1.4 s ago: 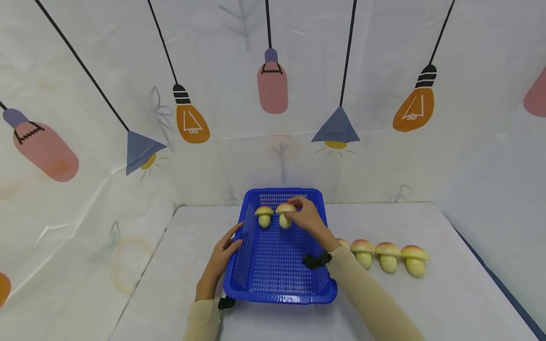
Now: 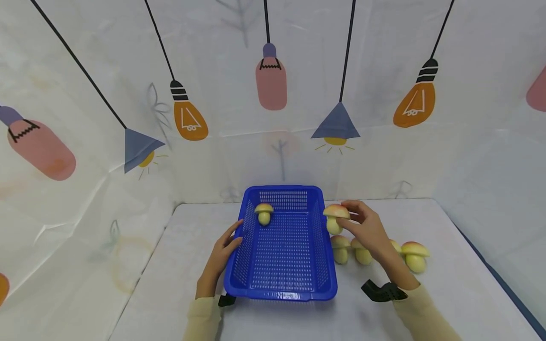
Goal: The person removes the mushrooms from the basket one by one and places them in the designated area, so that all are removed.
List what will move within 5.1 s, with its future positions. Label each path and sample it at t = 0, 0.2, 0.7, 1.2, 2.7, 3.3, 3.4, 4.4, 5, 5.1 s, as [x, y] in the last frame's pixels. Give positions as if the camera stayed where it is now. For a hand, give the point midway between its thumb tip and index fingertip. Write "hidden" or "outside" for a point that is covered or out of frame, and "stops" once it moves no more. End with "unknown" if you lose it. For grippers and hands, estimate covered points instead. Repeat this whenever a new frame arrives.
yellow toy mushroom with reddish cap: [335, 218] [344, 219] [363, 222] [390, 225] [437, 236] [447, 241] [448, 242] [453, 252] [450, 259] [450, 259]
right hand: [343, 213] [350, 215] [371, 218] [398, 222] [447, 233] [455, 239] [456, 239] [459, 247] [456, 252] [455, 252]

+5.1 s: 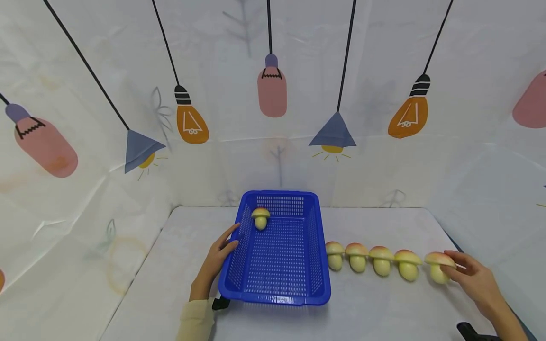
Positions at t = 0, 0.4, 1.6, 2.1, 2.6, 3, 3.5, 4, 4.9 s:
right hand: [446, 261] [444, 261] [442, 264] [445, 261] [450, 238] [420, 227] [367, 219] [326, 214] [280, 214]

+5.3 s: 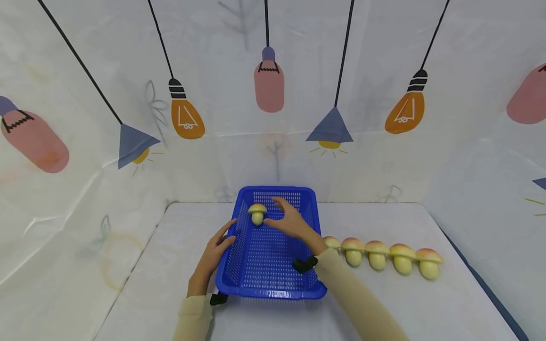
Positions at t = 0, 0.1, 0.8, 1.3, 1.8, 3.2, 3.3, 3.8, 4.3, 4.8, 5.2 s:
yellow toy mushroom with orange cap: [257, 213] [257, 213] [257, 213] [256, 214] [253, 220] [253, 230] [253, 230] [255, 224] [264, 215] [270, 211] [272, 212]
right hand: [268, 211] [266, 210] [258, 213] [255, 216] [255, 217] [252, 228] [251, 228] [254, 221] [263, 212] [269, 207] [272, 207]

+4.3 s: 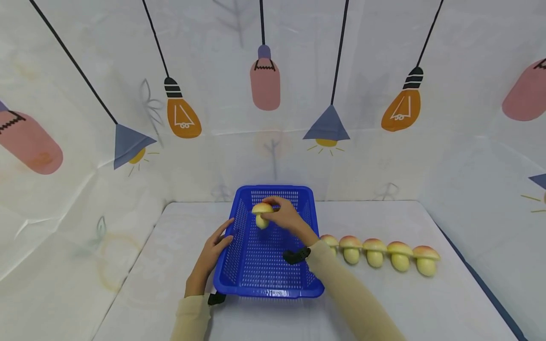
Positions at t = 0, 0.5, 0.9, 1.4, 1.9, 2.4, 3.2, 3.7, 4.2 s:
yellow toy mushroom with orange cap: [262, 214] [268, 209] [270, 211] [283, 212] [310, 215] [346, 223] [389, 231] [420, 241] [443, 248]
right hand: [261, 210] [267, 205] [269, 206] [285, 208] [314, 212] [353, 219] [397, 229] [427, 238] [449, 246]

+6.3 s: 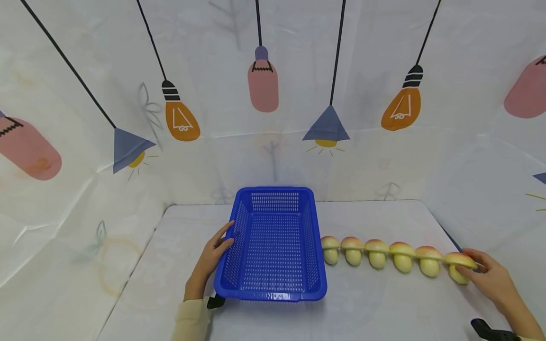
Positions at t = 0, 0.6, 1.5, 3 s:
right hand: [468, 259] [466, 258] [467, 259] [464, 243]

